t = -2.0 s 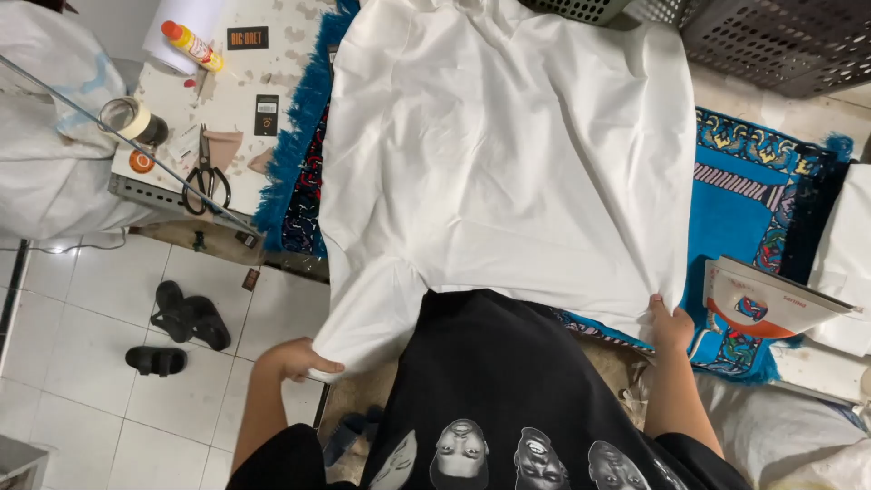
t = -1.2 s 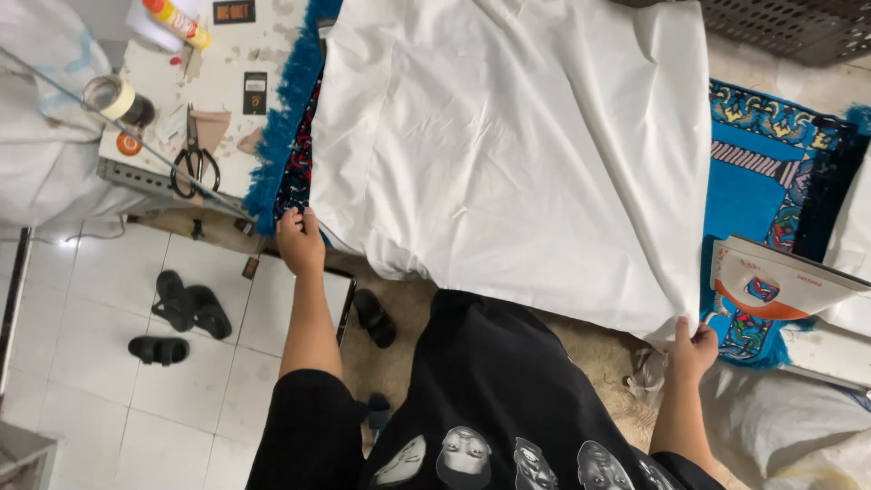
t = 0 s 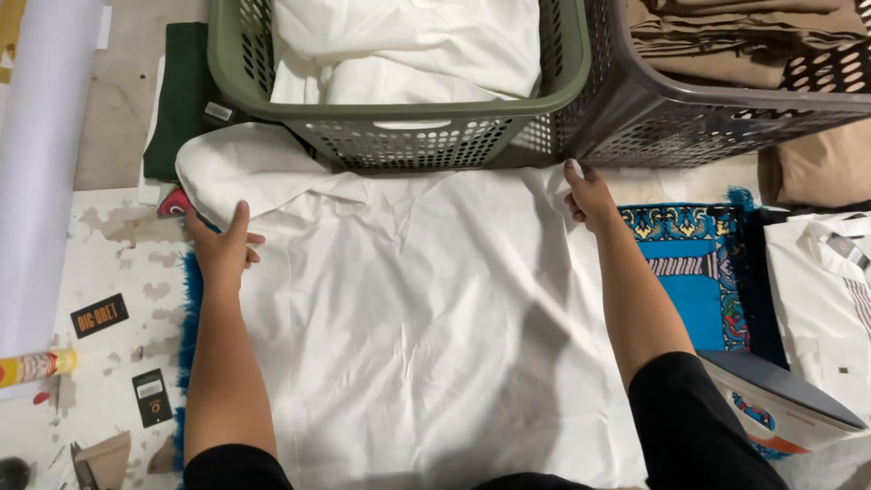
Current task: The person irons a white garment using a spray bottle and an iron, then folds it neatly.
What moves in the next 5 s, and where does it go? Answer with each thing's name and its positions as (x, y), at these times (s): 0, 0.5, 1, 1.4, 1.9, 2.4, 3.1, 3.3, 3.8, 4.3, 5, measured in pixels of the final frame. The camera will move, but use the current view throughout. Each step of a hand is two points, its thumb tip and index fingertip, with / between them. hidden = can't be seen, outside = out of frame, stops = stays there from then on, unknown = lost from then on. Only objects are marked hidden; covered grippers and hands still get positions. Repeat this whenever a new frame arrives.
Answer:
white garment: (429, 327) (443, 305) (443, 318) (456, 321) (428, 281) (438, 306) (457, 321) (459, 323) (448, 339) (453, 350) (436, 336)
left hand: (245, 204)/(192, 210) (183, 149)/(166, 147) (243, 193)/(183, 170) (282, 226)/(272, 218) (191, 191)/(176, 165) (337, 475)/(303, 465) outside outside outside (536, 471)/(518, 438) (686, 466)/(672, 448)
right hand: (567, 160)/(577, 166) (665, 152)/(657, 162) (595, 204)/(649, 184) (612, 211)/(633, 215) (639, 175)/(650, 154) (607, 441)/(616, 414) (692, 435)/(702, 445) (697, 444)/(693, 444) (692, 459)/(697, 467) (682, 458)/(678, 434) (682, 446)/(689, 443)

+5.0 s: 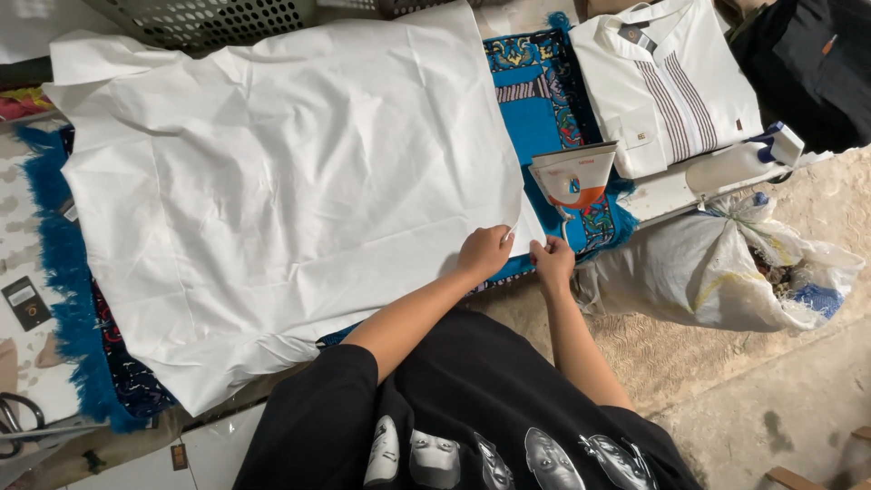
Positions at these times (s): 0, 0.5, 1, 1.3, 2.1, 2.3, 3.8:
white garment: (293, 191) (309, 184) (319, 202) (327, 207) (314, 196) (316, 190) (300, 172)
left hand: (513, 235)/(509, 233) (449, 262)/(458, 246) (228, 374)/(202, 399) (183, 402)/(181, 401) (146, 325)/(111, 344) (123, 337)/(128, 343) (169, 213)/(124, 201)
right hand: (533, 242)/(542, 240) (548, 262)/(552, 259) (551, 259)/(552, 261) (551, 267)/(553, 269) (468, 212)/(480, 185) (462, 204)/(480, 177) (413, 72)/(425, 47)

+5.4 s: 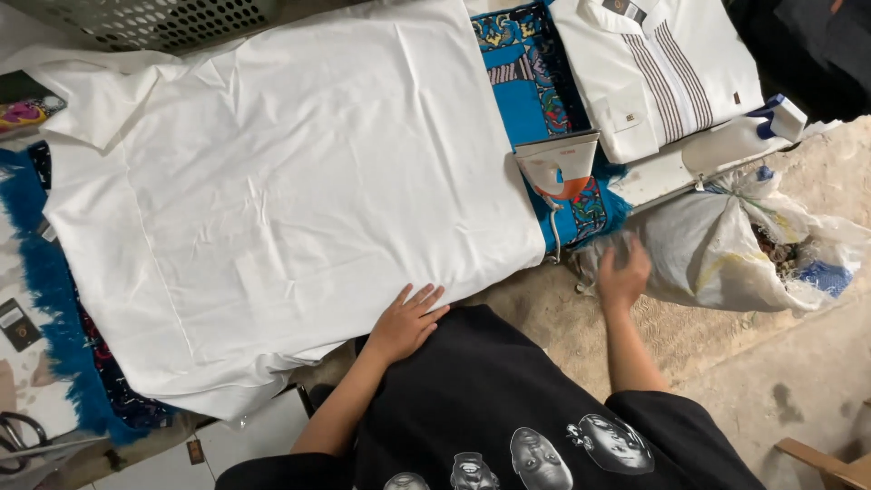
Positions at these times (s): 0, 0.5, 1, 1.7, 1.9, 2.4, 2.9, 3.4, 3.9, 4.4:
white garment: (293, 197) (293, 197) (315, 199) (287, 205) (274, 211) (271, 211) (295, 208) (293, 209) (290, 204) (292, 201)
white spray bottle with blue nozzle: (735, 142) (725, 212) (712, 301) (369, 361) (332, 369) (274, 391) (301, 383) (429, 369) (408, 358) (442, 348)
left hand: (439, 326)/(452, 307) (328, 361)/(313, 332) (208, 418)/(204, 416) (183, 410)/(192, 410) (163, 411)/(178, 414) (184, 412)/(194, 411) (196, 406)/(205, 407) stops

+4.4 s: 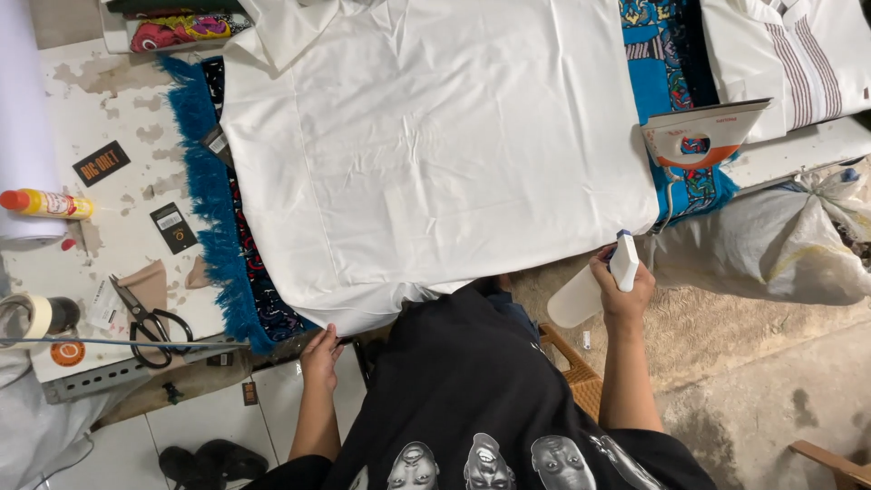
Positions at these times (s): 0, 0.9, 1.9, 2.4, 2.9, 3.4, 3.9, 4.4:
white garment: (435, 143) (445, 156) (439, 160) (440, 159) (437, 148) stops
white spray bottle with blue nozzle: (591, 286) (480, 303) (588, 331) (601, 276) (628, 317) (798, 196) (793, 151) (793, 151)
left hand: (334, 322)/(332, 326) (339, 326)/(338, 332) (338, 326)/(337, 333) (338, 326)/(337, 334) (373, 354)/(377, 362) (443, 316)/(433, 318) (448, 350)/(435, 361) (450, 331)/(438, 340)
right hand: (591, 260)/(600, 256) (453, 316)/(454, 300) (580, 309)/(584, 305) (601, 253)/(613, 244) (625, 300)/(621, 291) (835, 182)/outside (792, 138)/(865, 151) (681, 154)/(696, 145)

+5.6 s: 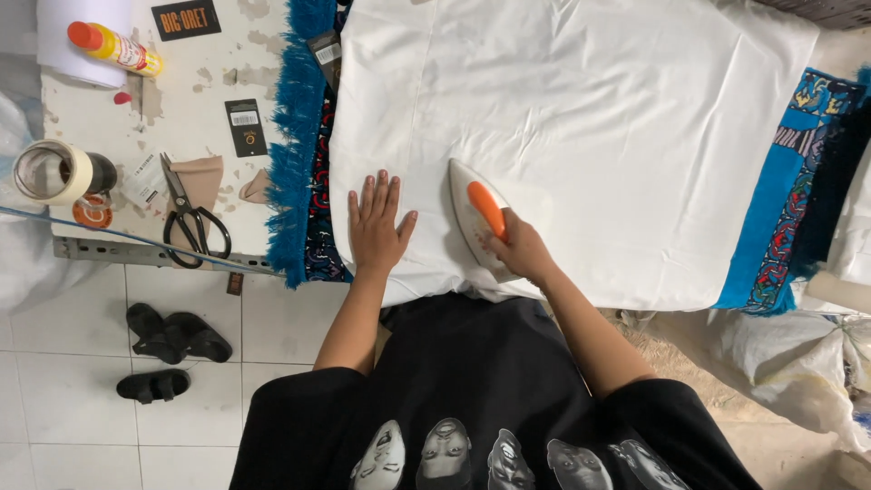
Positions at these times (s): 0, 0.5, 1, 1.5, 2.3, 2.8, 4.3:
white and orange iron: (483, 218) (554, 214) (708, 242) (624, 263) (731, 285) (622, 275) (730, 247)
left hand: (416, 212)/(396, 178) (416, 213)/(397, 179) (462, 223)/(451, 190) (519, 266)/(512, 232) (508, 269)/(498, 232) (511, 271)/(499, 234) (513, 275)/(500, 233)
right hand: (485, 239)/(492, 227) (556, 229)/(570, 223) (717, 251)/(725, 246) (625, 285)/(623, 271) (733, 295)/(739, 290) (616, 303)/(619, 287) (733, 251)/(735, 248)

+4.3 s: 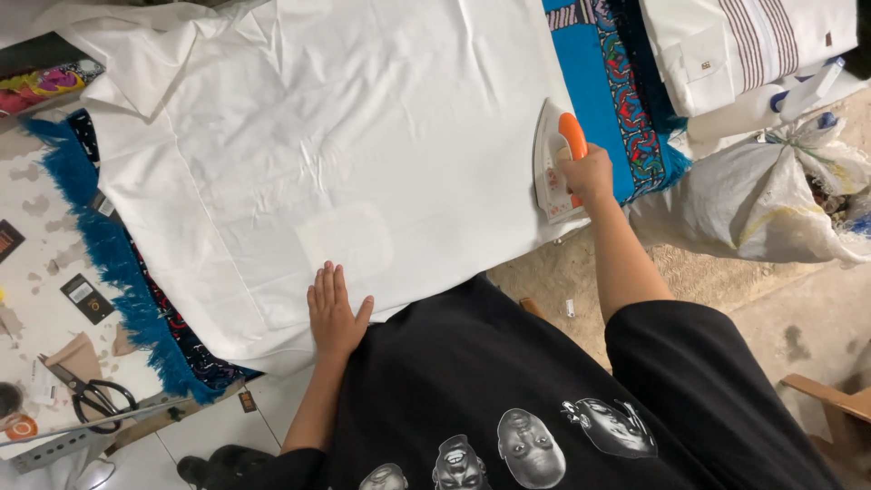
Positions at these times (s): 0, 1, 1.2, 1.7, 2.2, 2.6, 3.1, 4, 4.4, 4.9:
white garment: (333, 163) (333, 163) (333, 163) (333, 163) (333, 163) (333, 163) (333, 163) (333, 163) (333, 163) (295, 152)
white and orange iron: (561, 158) (459, 233) (432, 245) (570, 171) (398, 265) (548, 193) (442, 174) (506, 164) (328, 210) (188, 258)
left hand: (372, 298)/(339, 267) (352, 271)/(319, 246) (353, 271)/(319, 246) (352, 272)/(318, 247) (351, 279)/(317, 253) (348, 282)/(313, 255) (290, 228)/(261, 208) (190, 274)/(167, 260) (181, 300)/(139, 296) (219, 348)/(197, 355)
right hand: (563, 160)/(569, 155) (462, 254)/(466, 245) (437, 267)/(441, 253) (574, 179)/(577, 172) (402, 288)/(409, 280) (554, 204)/(562, 194) (446, 190)/(446, 179) (516, 180)/(522, 170) (341, 226)/(343, 204) (203, 269)/(207, 250)

